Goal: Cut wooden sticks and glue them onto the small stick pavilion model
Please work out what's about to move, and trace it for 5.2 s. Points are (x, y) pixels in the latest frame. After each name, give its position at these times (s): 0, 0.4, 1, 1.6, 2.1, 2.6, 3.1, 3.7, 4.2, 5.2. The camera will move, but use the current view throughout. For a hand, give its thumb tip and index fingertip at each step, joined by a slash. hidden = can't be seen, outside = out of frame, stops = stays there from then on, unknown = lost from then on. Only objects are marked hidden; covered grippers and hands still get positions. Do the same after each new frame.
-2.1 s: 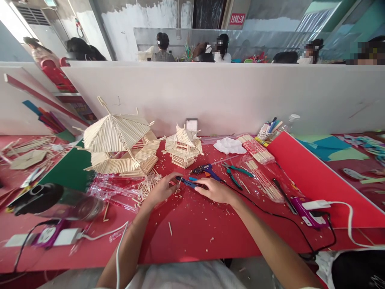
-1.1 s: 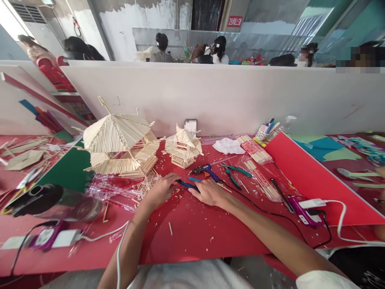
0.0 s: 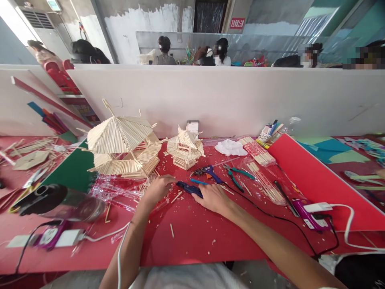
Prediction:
dark blue cutter: (190, 189) (187, 195) (186, 210) stops
blue hot glue gun: (206, 171) (206, 171) (206, 171) (206, 171) (206, 171) (206, 171) (206, 171) (209, 170) (216, 173) (214, 165)
left hand: (168, 184)/(179, 183) (174, 183)/(177, 183) (179, 184)/(182, 183) (179, 184)/(181, 183) (167, 175)/(170, 173) (169, 177)/(174, 175) (172, 175)/(174, 175) (174, 177)/(178, 176) (175, 177)/(178, 175) (173, 176)/(175, 174)
right hand: (194, 194)/(201, 190) (191, 200)/(196, 190) (192, 180)/(194, 178) (187, 170)/(184, 173) (163, 195)/(166, 197) (176, 185)/(180, 188) (209, 171)/(206, 176) (214, 173)/(216, 178) (218, 175)/(215, 173) (208, 163)/(208, 167)

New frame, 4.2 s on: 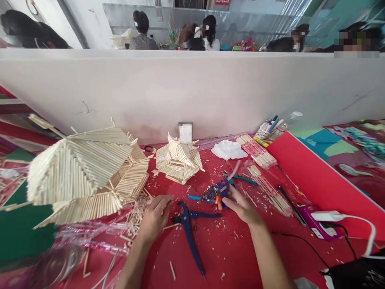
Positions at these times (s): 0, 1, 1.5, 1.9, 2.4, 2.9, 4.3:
blue hot glue gun: (218, 191) (215, 181) stops
short wooden stick: hidden hidden hidden (170, 200) (183, 184) (187, 182) (188, 181)
left hand: (169, 203)/(173, 200) (166, 202)/(169, 198) (168, 202)/(170, 198) (169, 199)/(170, 196) (181, 185)/(182, 182) (185, 184)/(187, 181) (185, 186)/(187, 179)
right hand: (223, 197)/(217, 191) (209, 184)/(208, 183) (207, 184)/(208, 189) (209, 186)/(209, 189) (209, 185)/(210, 189) (211, 185)/(214, 191) (210, 186)/(209, 188)

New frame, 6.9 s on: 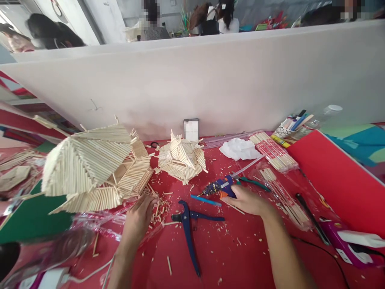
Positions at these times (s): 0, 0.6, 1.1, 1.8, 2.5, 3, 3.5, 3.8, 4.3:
blue hot glue gun: (221, 187) (212, 183) (217, 181) stops
short wooden stick: hidden hidden hidden hidden hidden (176, 197) (193, 193) (192, 189) (190, 187)
left hand: (153, 201)/(156, 202) (166, 210)/(170, 210) (164, 222)/(170, 221) (158, 214)/(165, 213) (165, 206)/(169, 203) (177, 206)/(177, 205) (199, 201)/(194, 207) (198, 196)/(195, 200) (196, 194)/(194, 197)
right hand: (223, 196)/(231, 200) (218, 192)/(220, 187) (189, 226)/(194, 210) (219, 188)/(218, 177) (220, 188)/(221, 179) (221, 188)/(219, 181) (201, 198)/(199, 198) stops

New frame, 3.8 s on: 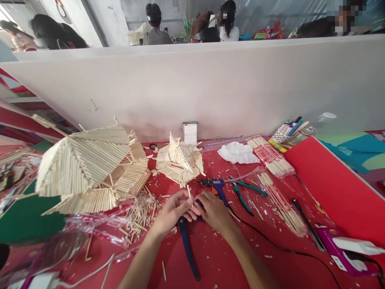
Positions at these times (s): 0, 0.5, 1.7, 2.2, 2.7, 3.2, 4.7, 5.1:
short wooden stick: (189, 192) (187, 190) (188, 191) (187, 191) (187, 206) (176, 207) (169, 199) (166, 201)
left hand: (195, 199)/(192, 203) (193, 197)/(191, 200) (192, 196)/(191, 199) (193, 197)/(191, 200) (189, 215)/(188, 219) (176, 216)/(175, 220) (171, 206)/(173, 194) (170, 205)/(170, 192)
right hand: (197, 202)/(196, 202) (196, 203)/(195, 203) (198, 204)/(198, 202) (212, 191)/(211, 194) (204, 191)/(200, 192) (188, 188)/(184, 187) (195, 221)/(198, 205) (192, 237)/(190, 212)

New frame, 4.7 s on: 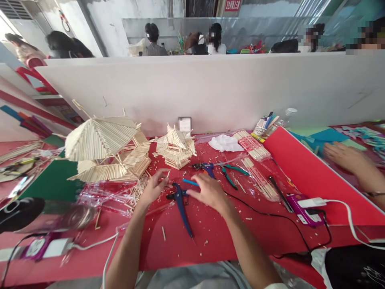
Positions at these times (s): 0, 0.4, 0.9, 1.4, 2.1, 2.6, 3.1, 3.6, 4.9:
dark blue cutter: (179, 197) (181, 196) (187, 184) (186, 185) (184, 185) stops
short wooden stick: (168, 175) (166, 177) (173, 181) (173, 181) (173, 182) hidden hidden hidden hidden
left hand: (170, 179)/(171, 172) (169, 178)/(169, 171) (174, 182)/(176, 174) (173, 184)/(177, 176) (174, 185)/(177, 179) (171, 184)/(176, 174) (170, 186)/(176, 182) (170, 186)/(176, 184) (163, 184)/(174, 184)
right hand: (189, 191)/(192, 181) (187, 205)/(185, 187) (194, 190)/(187, 183) (187, 189)/(182, 185) (187, 190)/(183, 190) (186, 190)/(190, 189) (184, 192)/(192, 191) (183, 192)/(190, 192) (184, 192)/(192, 186)

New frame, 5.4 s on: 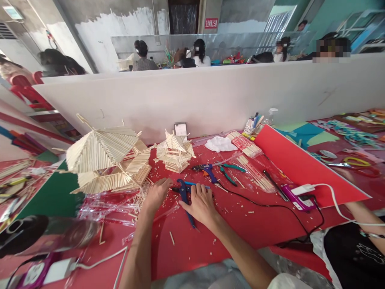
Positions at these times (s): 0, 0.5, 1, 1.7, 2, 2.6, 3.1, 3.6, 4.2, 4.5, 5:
blue hot glue gun: (206, 169) (206, 168) (210, 168) (205, 158) stops
left hand: (170, 184)/(173, 186) (168, 186)/(177, 185) (170, 183)/(175, 183) (169, 182)/(173, 181) (169, 181)/(172, 179) (169, 180)/(172, 179) (170, 180)/(172, 177) (176, 167)/(177, 163) (176, 165)/(177, 161) (180, 165)/(181, 161) (181, 166)/(184, 161)
right hand: (181, 200)/(192, 189) (208, 174)/(214, 174) (211, 174)/(210, 168) (201, 160)/(204, 165) (200, 162)/(204, 166) (200, 162)/(204, 165) (200, 162)/(204, 166) (201, 164)/(200, 164) (201, 162)/(203, 168) stops

